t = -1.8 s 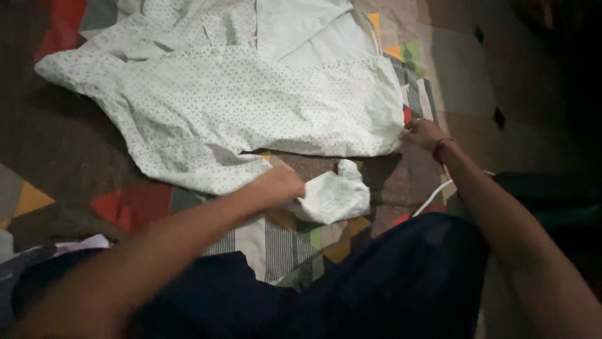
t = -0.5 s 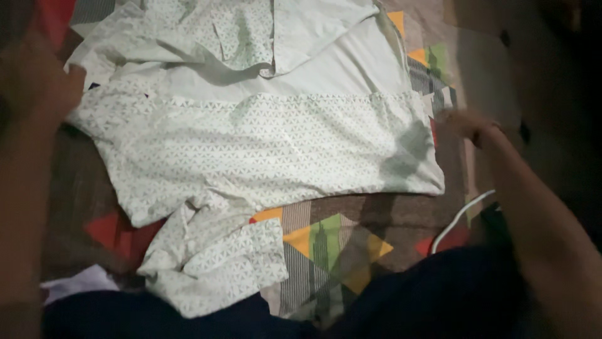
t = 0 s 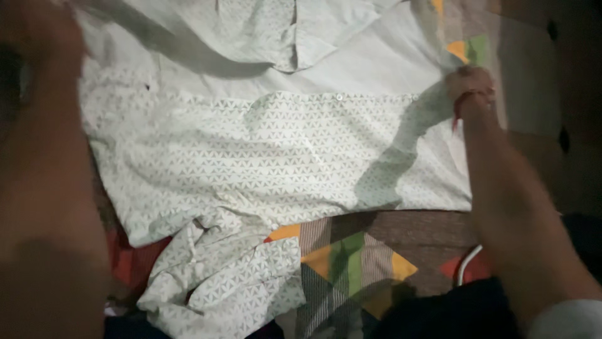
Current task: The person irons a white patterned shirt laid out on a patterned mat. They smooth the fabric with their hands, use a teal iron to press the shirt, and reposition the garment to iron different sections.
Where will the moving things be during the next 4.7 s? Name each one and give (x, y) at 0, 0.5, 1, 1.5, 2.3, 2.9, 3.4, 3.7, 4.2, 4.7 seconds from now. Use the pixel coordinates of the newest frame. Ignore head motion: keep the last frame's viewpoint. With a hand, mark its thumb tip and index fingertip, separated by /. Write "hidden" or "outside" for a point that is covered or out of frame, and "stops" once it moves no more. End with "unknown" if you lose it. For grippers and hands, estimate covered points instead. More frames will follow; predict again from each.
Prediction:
white patterned shirt: (263, 127) (264, 126) (274, 126) (278, 123) (283, 115) (283, 120) (276, 122) (275, 126) (278, 136) (265, 129)
left hand: (96, 48)/(54, 8) (93, 58)/(66, 41) (106, 57)/(81, 40) (94, 56)/(66, 42) (230, 295)/(232, 285) (165, 160)/(144, 146) (115, 179)/(100, 185) (93, 78)/(63, 55) (73, 92)/(59, 78) (257, 137)/(239, 107)
right hand: (448, 76)/(460, 70) (468, 86)/(478, 81) (480, 106)/(488, 104) (478, 96)/(483, 92) (452, 186)/(462, 177) (452, 165)/(458, 176) (454, 172)/(466, 186) (451, 169)/(461, 178) (456, 174)/(470, 142) (457, 162)/(473, 152)

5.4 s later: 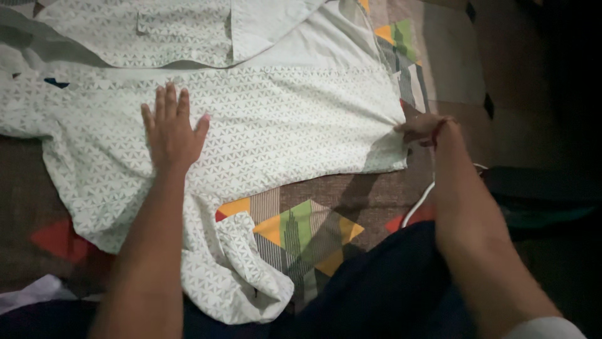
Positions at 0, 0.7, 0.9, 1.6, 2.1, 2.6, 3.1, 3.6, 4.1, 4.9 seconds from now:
white patterned shirt: (221, 108) (214, 112) (219, 114) (216, 114) (211, 109) (212, 112) (189, 80) (207, 103) (230, 112) (247, 115)
left hand: (207, 118)/(183, 89) (71, 156)/(29, 163) (69, 159)/(53, 169) (89, 103)/(76, 96) (97, 76)/(72, 40) (93, 14)/outside (194, 113)/(186, 98) (189, 117)/(179, 91) (225, 166)/(220, 152) (266, 231)/(257, 225)
right hand: (397, 131)/(407, 136) (402, 164)/(411, 161) (397, 167)/(407, 164) (397, 90)/(405, 89) (373, 70)/(373, 58) outside (213, 117)/(211, 94) (336, 102)/(335, 81) (311, 132)/(317, 114) (329, 169)/(319, 154)

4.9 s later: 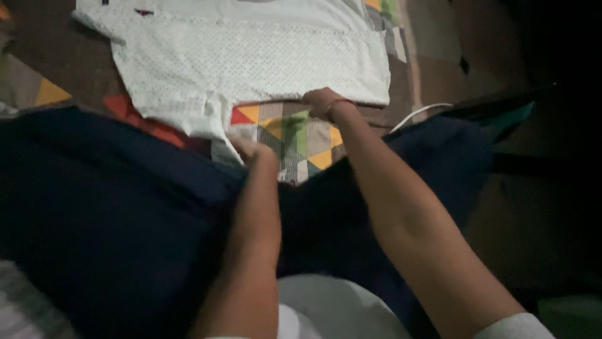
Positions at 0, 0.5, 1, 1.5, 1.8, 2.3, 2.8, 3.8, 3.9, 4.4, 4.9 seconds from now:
white patterned shirt: (245, 52) (245, 52) (227, 41) (218, 42) (227, 46) (223, 46) (220, 41) (204, 38) stops
left hand: (254, 164)/(246, 160) (268, 157)/(268, 158) (234, 118)/(235, 113) (144, 58)/(140, 42) (111, 56)/(97, 19) (80, 17)/(72, 15) (81, 15)/outside (202, 69)/(176, 43) (203, 69)/(178, 42) (173, 73)/(144, 54) (182, 90)/(154, 69)
right hand: (313, 115)/(305, 103) (297, 117)/(293, 110) (336, 113)/(342, 109) (377, 72)/(377, 58) (365, 57)/(354, 35) (366, 34)/(365, 35) (366, 38)/(369, 25) (354, 72)/(375, 63) (323, 67)/(339, 49) (389, 101)/(393, 95) (470, 161)/(487, 158)

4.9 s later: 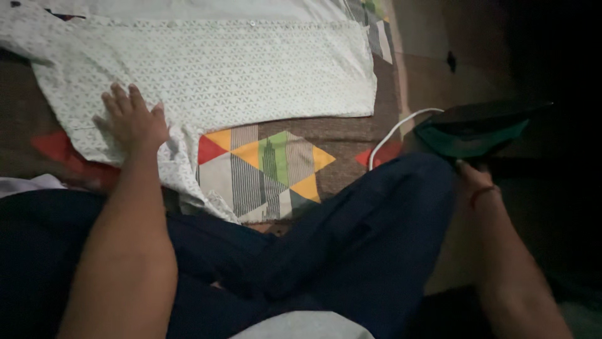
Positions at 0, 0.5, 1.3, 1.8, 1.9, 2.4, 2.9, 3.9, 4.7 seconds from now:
teal and black iron: (472, 132) (469, 112) (304, 75) (303, 73) (304, 74) (295, 69) (322, 75) (321, 69) (341, 80)
left hand: (160, 106)/(125, 85) (170, 106)/(138, 81) (175, 111)/(154, 85) (173, 112)/(152, 85) (173, 112)/(151, 85) (171, 110)/(149, 85) (170, 107)/(146, 77) stops
right hand: (456, 167)/(471, 162) (487, 128)/(510, 122) (308, 63)/(321, 47) (296, 52)/(318, 52) (294, 54)/(317, 52) (287, 47)/(308, 45) (316, 59)/(337, 59) (317, 45)/(339, 50) (343, 54)/(366, 60)

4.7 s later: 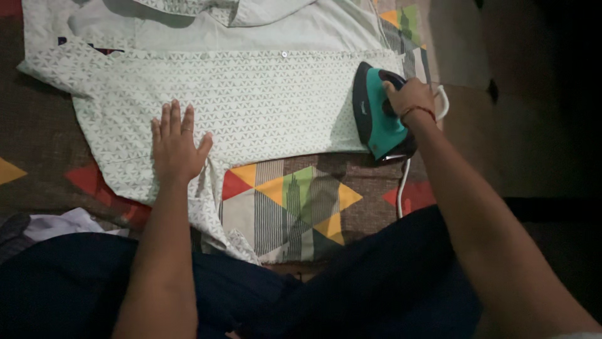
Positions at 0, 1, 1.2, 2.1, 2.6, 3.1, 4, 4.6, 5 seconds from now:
teal and black iron: (382, 111) (390, 102) (394, 100) (397, 110) (400, 107) (387, 109) (381, 107) (368, 112) (357, 119)
right hand: (385, 85)/(407, 91) (395, 73)/(418, 81) (400, 68)/(422, 79) (400, 85)/(424, 89) (401, 82)/(427, 87) (387, 92)/(408, 86) (378, 90)/(402, 83) (367, 102)/(384, 81) (358, 114)/(375, 98)

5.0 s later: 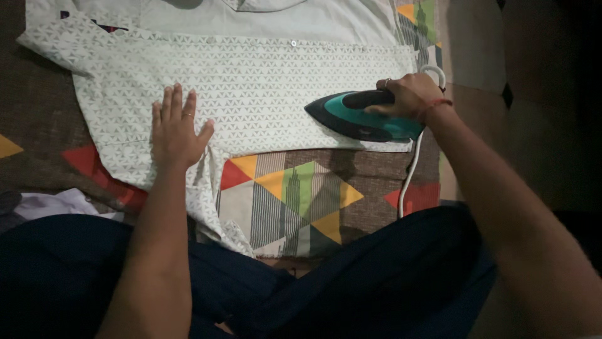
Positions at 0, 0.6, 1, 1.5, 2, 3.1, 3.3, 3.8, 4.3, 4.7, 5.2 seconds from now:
teal and black iron: (365, 115) (362, 122) (360, 123) (337, 122) (320, 96) (299, 102) (295, 94) (330, 110) (392, 132) (414, 105) (395, 103)
left hand: (211, 122)/(191, 92) (211, 122)/(190, 91) (231, 122)/(222, 99) (223, 121)/(208, 93) (225, 121)/(210, 94) (207, 126)/(165, 83) (210, 127)/(166, 83) (204, 124)/(160, 79) (202, 125)/(158, 81) (202, 126)/(160, 82) (198, 125)/(165, 80)
right hand: (367, 110)/(385, 95) (363, 108)/(383, 107) (361, 108)/(380, 105) (335, 103)/(355, 104) (320, 53)/(341, 75) (297, 54)/(312, 75) (293, 42)/(306, 63) (336, 64)/(348, 86) (401, 96)/(412, 107) (418, 85)/(434, 84) (395, 88)/(403, 74)

